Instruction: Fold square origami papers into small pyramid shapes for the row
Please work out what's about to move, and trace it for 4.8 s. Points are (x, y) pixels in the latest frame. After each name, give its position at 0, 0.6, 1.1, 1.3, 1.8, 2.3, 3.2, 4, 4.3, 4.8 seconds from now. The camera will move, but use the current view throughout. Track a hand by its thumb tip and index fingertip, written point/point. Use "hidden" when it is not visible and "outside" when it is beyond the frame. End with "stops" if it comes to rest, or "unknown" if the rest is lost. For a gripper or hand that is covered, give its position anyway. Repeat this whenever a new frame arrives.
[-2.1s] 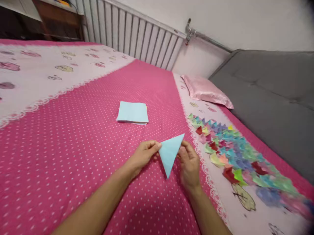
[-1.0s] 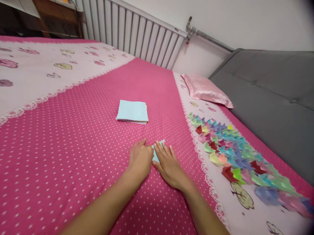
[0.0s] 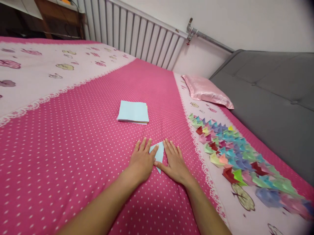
light blue folded origami paper: (158, 153) (159, 152) (158, 152) (159, 152) (161, 150) (162, 152) (164, 152) (160, 151) (162, 154) (169, 157)
left hand: (153, 160)/(157, 146) (153, 159)/(157, 146) (154, 156)/(157, 145) (154, 154)/(157, 144) (160, 152)/(155, 146) (164, 158)/(157, 148) (161, 161)/(159, 150) (158, 154)/(158, 145) (156, 158)/(162, 151) (163, 161)/(171, 151)

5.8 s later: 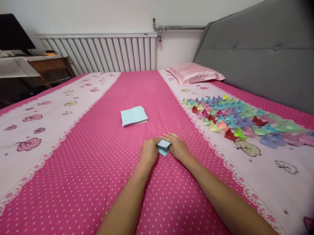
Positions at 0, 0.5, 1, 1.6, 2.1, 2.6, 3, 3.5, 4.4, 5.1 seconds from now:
left hand: (156, 144)/(165, 143) (160, 147)/(160, 144) (165, 150)/(161, 138) (161, 156)/(157, 146) (159, 156)/(154, 153) (162, 156)/(165, 150) (164, 156)/(166, 143) (163, 151)/(166, 147) (155, 144)/(153, 146) (157, 147)/(159, 144)
right hand: (171, 143)/(160, 137) (167, 147)/(162, 139) (165, 151)/(162, 138) (169, 151)/(167, 145) (172, 152)/(171, 149) (172, 151)/(168, 144) (171, 152)/(166, 140) (170, 148)/(166, 141) (168, 144)/(170, 145) (167, 146)/(164, 143)

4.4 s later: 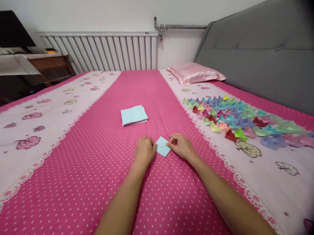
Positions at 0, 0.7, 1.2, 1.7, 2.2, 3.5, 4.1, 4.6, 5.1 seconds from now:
light blue folded origami paper: (163, 146) (163, 147) (163, 147) (163, 146) (162, 138) (160, 146) stops
left hand: (155, 144)/(153, 145) (157, 147)/(159, 144) (152, 148)/(158, 145) (149, 150)/(158, 142) (156, 148)/(160, 140) (151, 147)/(153, 143) (152, 146)/(158, 144) (157, 149)/(158, 148) (157, 151)/(156, 147)
right hand: (168, 144)/(170, 145) (167, 146)/(164, 142) (174, 147)/(164, 142) (174, 147)/(163, 141) (169, 138)/(164, 137) (168, 147)/(166, 141) (168, 148)/(164, 145) (164, 150)/(163, 148) (164, 151)/(161, 147)

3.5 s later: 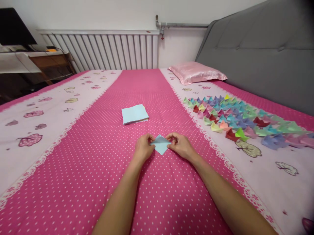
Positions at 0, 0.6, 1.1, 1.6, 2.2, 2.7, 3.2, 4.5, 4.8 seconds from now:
light blue folded origami paper: (160, 144) (161, 144) (160, 144) (160, 144) (160, 144) (161, 144) (161, 136) (157, 135) (157, 135)
left hand: (151, 146)/(154, 142) (153, 145)/(158, 143) (157, 148)/(158, 147) (157, 150)/(156, 145) (155, 149)/(150, 148) (157, 148)/(153, 144) (164, 142)/(161, 138) (165, 140)/(162, 138) (165, 140)/(161, 140)
right hand: (169, 146)/(166, 140) (168, 146)/(164, 144) (164, 149)/(163, 146) (165, 150)/(162, 146) (166, 148)/(169, 148) (165, 148)/(165, 137) (167, 139)/(165, 133) (165, 139)/(161, 135) (166, 140)/(161, 138)

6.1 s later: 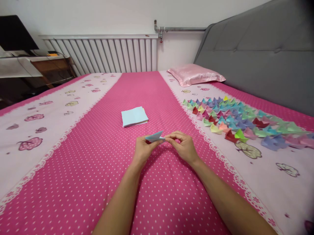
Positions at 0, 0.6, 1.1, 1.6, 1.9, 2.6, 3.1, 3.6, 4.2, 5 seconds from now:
light blue folded origami paper: (156, 137) (154, 137) (153, 137) (154, 138) (157, 140) (156, 140) (156, 139) (161, 141) (160, 144) (161, 136)
right hand: (167, 139)/(165, 139) (167, 139)/(165, 138) (168, 138)/(166, 136) (168, 138)/(167, 140) (166, 144)/(165, 143) (167, 144)/(168, 144) (168, 140)/(170, 141) (172, 138)/(168, 131) (166, 141)/(164, 141) (167, 140)/(164, 136)

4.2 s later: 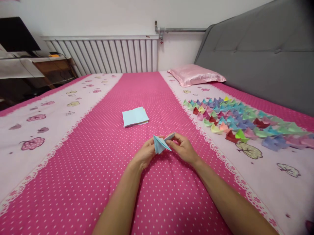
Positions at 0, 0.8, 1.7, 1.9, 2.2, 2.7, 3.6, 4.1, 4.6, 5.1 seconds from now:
light blue folded origami paper: (161, 144) (162, 136) (159, 138) (158, 138) (158, 139) (157, 138) (158, 140) (159, 140) (158, 139) (159, 137)
left hand: (163, 138)/(166, 138) (165, 141)/(165, 141) (166, 141)/(163, 140) (166, 141)/(162, 136) (165, 141)/(164, 140) (162, 139)/(160, 138) (167, 142)/(165, 142) (167, 142)/(164, 142) (166, 141)/(163, 141) (160, 135)/(160, 134)
right hand: (167, 141)/(165, 141) (168, 140)/(165, 136) (168, 140)/(164, 137) (168, 140)/(164, 139) (167, 142)/(165, 141) (170, 139)/(169, 136) (169, 143)/(168, 144) (169, 143)/(167, 143) (168, 143)/(171, 145) (174, 136)/(177, 139)

